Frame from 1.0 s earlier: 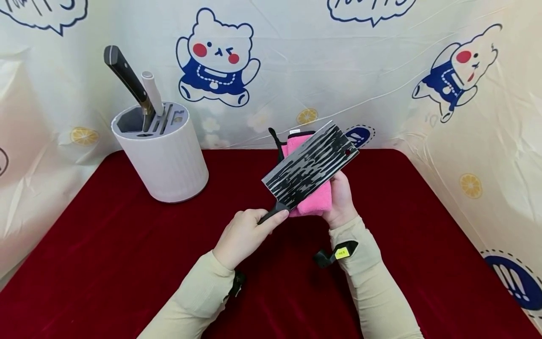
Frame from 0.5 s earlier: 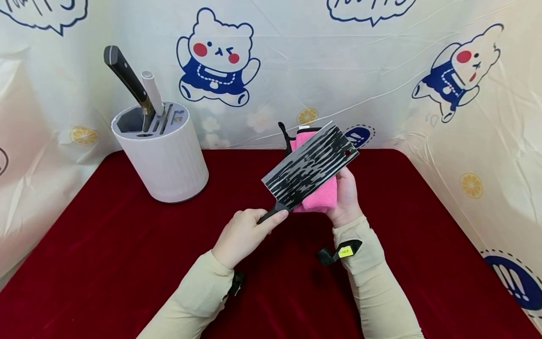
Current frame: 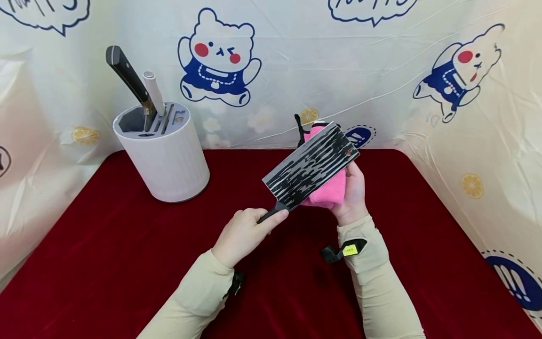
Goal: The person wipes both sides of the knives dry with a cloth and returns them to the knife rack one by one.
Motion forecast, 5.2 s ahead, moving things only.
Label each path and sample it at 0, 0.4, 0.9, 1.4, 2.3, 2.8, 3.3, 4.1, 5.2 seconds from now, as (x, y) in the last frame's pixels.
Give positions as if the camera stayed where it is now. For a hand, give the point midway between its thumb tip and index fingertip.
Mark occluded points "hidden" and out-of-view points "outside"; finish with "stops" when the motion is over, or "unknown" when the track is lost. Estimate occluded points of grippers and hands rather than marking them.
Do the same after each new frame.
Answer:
black patterned cleaver: (306, 170) (306, 170) (306, 170) (305, 170) (302, 170) (302, 169) (299, 166) (296, 164) (260, 142)
folded pink cloth: (329, 187) (335, 181) (340, 177) (338, 178) hidden hidden hidden (304, 193) (296, 182)
right hand: (331, 149) (337, 142) (346, 139) (340, 142) unknown

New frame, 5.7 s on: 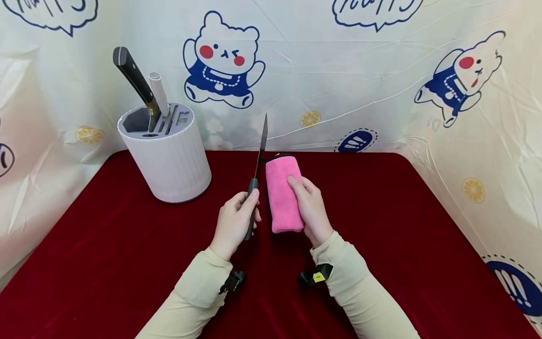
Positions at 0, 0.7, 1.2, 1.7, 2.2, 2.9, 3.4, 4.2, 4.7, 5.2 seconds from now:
black patterned cleaver: (263, 146) (264, 149) (262, 151) (263, 152) (257, 150) (255, 150) (258, 152) (273, 156) (277, 156) (269, 152)
folded pink cloth: (284, 194) (274, 202) (275, 205) (274, 211) (270, 221) (265, 231) (271, 226) (282, 215) (283, 211) (277, 219)
left hand: (251, 198) (254, 202) (256, 201) (252, 200) (248, 198) (245, 197) (249, 200) (261, 206) (262, 209) (260, 205)
right hand: (278, 177) (266, 184) (265, 189) (263, 195) (260, 203) (257, 210) (262, 205) (274, 194) (276, 192) (269, 199)

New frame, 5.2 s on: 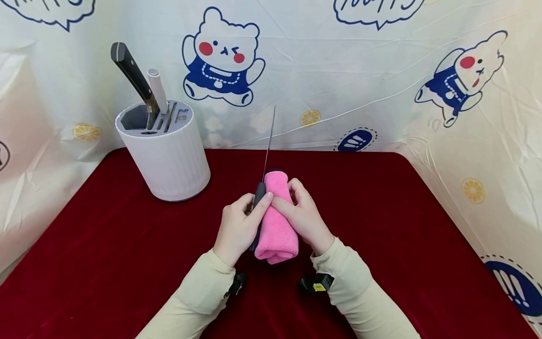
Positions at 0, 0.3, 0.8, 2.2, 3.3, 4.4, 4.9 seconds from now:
black patterned cleaver: (268, 151) (264, 146) (251, 142) (257, 146) (266, 150) (266, 144) (256, 147)
folded pink cloth: (277, 218) (274, 225) (270, 233) (291, 201) (300, 193) (291, 198) (278, 206)
left hand: (260, 204) (256, 200) (251, 196) (237, 187) (240, 187) (253, 190) (253, 191)
right hand: (269, 198) (262, 203) (257, 211) (284, 183) (298, 174) (287, 180) (270, 189)

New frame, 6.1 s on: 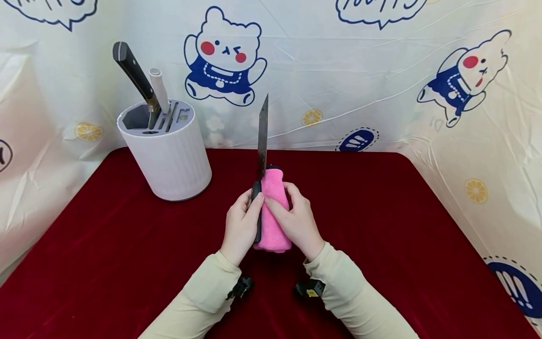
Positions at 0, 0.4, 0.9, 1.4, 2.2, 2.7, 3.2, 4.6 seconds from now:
black patterned cleaver: (263, 143) (260, 144) (255, 140) (252, 139) (251, 139) (257, 136) (270, 137) (257, 137)
folded pink cloth: (273, 213) (271, 216) (269, 230) (268, 240) (270, 236) (273, 230) (279, 221) (267, 234)
left hand: (253, 191) (251, 190) (247, 188) (245, 186) (246, 187) (249, 187) (257, 190) (241, 183)
right hand: (261, 191) (260, 196) (259, 210) (256, 217) (257, 212) (263, 207) (270, 198) (256, 211)

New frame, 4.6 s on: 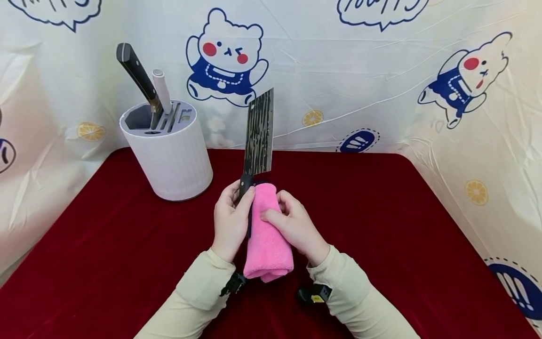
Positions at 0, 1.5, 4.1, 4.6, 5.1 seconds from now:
black patterned cleaver: (258, 137) (261, 142) hidden hidden (158, 98)
folded pink cloth: (268, 234) (296, 213) (347, 219) stops
left hand: (242, 183) (229, 178) unknown
right hand: (257, 211) (287, 190) (346, 188) stops

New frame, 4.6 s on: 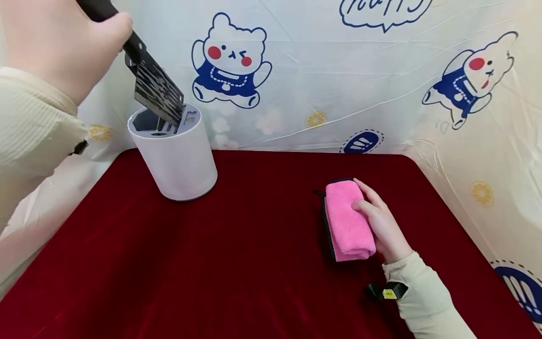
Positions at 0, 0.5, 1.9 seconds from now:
black patterned cleaver: hidden (164, 101) (178, 113)

